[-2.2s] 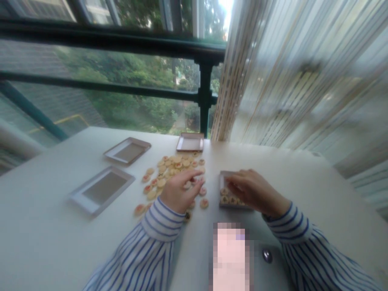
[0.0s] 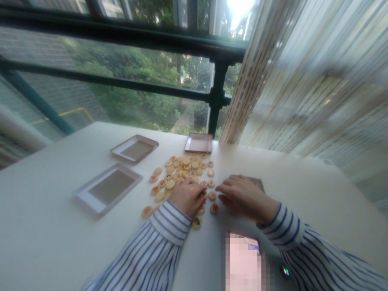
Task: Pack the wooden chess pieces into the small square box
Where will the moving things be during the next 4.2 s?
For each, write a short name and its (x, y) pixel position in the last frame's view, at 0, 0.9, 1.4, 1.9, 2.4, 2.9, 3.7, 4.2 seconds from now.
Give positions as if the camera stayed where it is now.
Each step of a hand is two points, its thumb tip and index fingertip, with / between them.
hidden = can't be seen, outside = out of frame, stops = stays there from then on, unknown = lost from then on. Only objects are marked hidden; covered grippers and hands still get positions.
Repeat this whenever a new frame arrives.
round wooden chess piece with dark character: hidden (213, 192) (231, 193) (242, 191) (238, 194) (239, 193) (240, 188) (239, 190)
left hand: (204, 196)/(207, 190) (215, 196)/(217, 186) (232, 199)/(234, 187) (241, 197)/(245, 183) (238, 199)/(242, 184) (238, 199)/(242, 185) (236, 195)/(234, 187) (236, 191)/(234, 188)
right hand: (223, 198)/(219, 195) (239, 197)/(237, 194) (257, 196)/(251, 191) (258, 194)/(253, 191) (252, 195)/(247, 195) (244, 195)/(239, 194) (247, 190)/(241, 186) (246, 198)/(238, 189)

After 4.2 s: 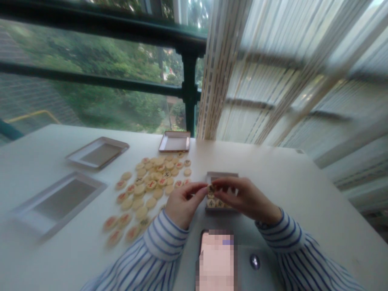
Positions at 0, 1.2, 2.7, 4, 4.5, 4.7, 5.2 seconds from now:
round wooden chess piece with dark character: (212, 188) (217, 188) (219, 193) stops
left hand: (208, 189)/(209, 187) (206, 193)/(206, 188) (205, 197)/(207, 192) stops
right hand: (217, 196)/(210, 187) (221, 193)/(218, 189) (221, 196)/(224, 196) (223, 197)/(223, 198) (225, 204)/(220, 202) (224, 205)/(221, 205) (223, 205)/(221, 207)

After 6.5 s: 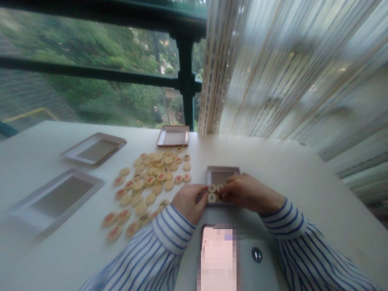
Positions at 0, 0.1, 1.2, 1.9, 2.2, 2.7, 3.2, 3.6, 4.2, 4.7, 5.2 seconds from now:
left hand: (206, 194)/(209, 188) (206, 194)/(209, 188) (206, 194)/(209, 188) (206, 194)/(210, 188) (206, 194)/(209, 188) (207, 194)/(210, 188) (206, 194)/(209, 188) (206, 193)/(209, 188) (205, 191)/(207, 186) (196, 180)/(196, 177) (171, 190)/(170, 184)
right hand: (225, 198)/(223, 200) (226, 198)/(223, 199) (224, 199)/(224, 201) (225, 188)/(220, 186) (224, 189)/(224, 191) (224, 189)/(224, 192) (224, 189)/(224, 192) (224, 190)/(223, 191) (228, 179)/(226, 180) (233, 173)/(233, 176) (231, 180)/(231, 183)

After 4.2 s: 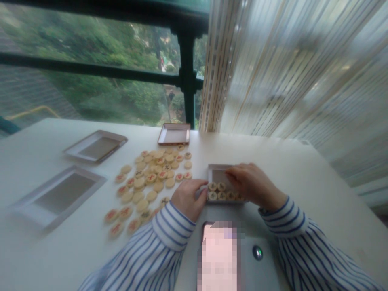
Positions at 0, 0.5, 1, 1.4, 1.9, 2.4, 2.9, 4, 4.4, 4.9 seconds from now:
round wooden chess piece with dark character: hidden hidden hidden (168, 184) (168, 184) (168, 184) (168, 184) (167, 185) (166, 184) (149, 181)
left hand: (206, 189)/(208, 184) (197, 178)/(197, 175) (172, 188)/(171, 182) (157, 193)/(157, 189) (130, 195)/(134, 189) (114, 181)/(122, 178) (128, 182)/(132, 178) (132, 181)/(135, 176) (133, 182)/(137, 178) (145, 192)/(145, 181)
right hand: (228, 177)/(227, 178) (234, 171)/(234, 175) (232, 178)/(232, 181) (225, 188)/(227, 192) (221, 192)/(218, 193) (213, 202)/(209, 200) (186, 195)/(188, 197) (170, 190)/(174, 189) (168, 189)/(169, 187) (149, 185)/(158, 183)

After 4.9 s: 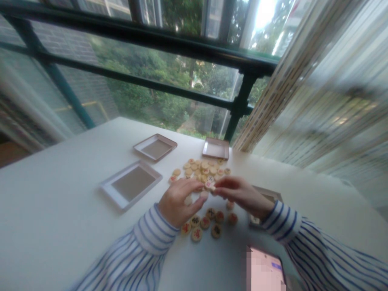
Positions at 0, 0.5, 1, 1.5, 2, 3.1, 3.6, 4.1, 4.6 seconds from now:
round wooden chess piece with dark character: (211, 188) (211, 193) (211, 194) (217, 197) (218, 199) (217, 201) stops
round wooden chess piece with red character: (209, 185) (209, 185) (209, 185) (209, 185) (209, 185) (209, 185) (208, 184) (221, 186) (221, 188)
left hand: (204, 196)/(205, 186) (210, 200)/(211, 190) (210, 201)/(212, 191) (207, 198)/(208, 187) (201, 190)/(200, 182) (195, 186)/(194, 181) stops
right hand: (214, 191)/(213, 191) (214, 193)/(212, 193) (214, 193)/(212, 193) (220, 198)/(216, 198) (221, 199)/(216, 199) (220, 202)/(222, 203) (209, 188)/(213, 187) (223, 185)/(223, 184) (224, 186)/(225, 187)

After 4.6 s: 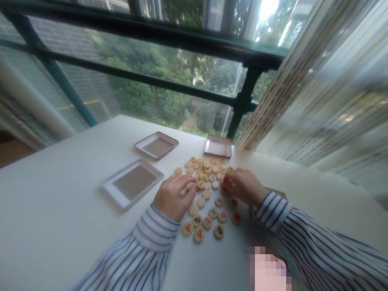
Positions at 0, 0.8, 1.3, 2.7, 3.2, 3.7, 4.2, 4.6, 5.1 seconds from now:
round wooden chess piece with dark character: hidden hidden (199, 185) (196, 179) (221, 176) (242, 190) (239, 192) (238, 191) hidden
left hand: (195, 185)/(196, 181) (191, 186)/(192, 180) (193, 190)/(193, 183) (192, 176)/(194, 181) (190, 173)/(194, 178) (191, 173)/(193, 179) (188, 172)/(189, 175) (186, 172)/(187, 173) (175, 169)/(175, 167)
right hand: (226, 185)/(227, 186) (207, 187)/(206, 186) (207, 188)/(205, 186) (196, 186)/(194, 179) (222, 183)/(220, 177) (242, 192)/(242, 190) (238, 195)/(239, 193) (236, 193)/(236, 187) (206, 190)/(209, 187)

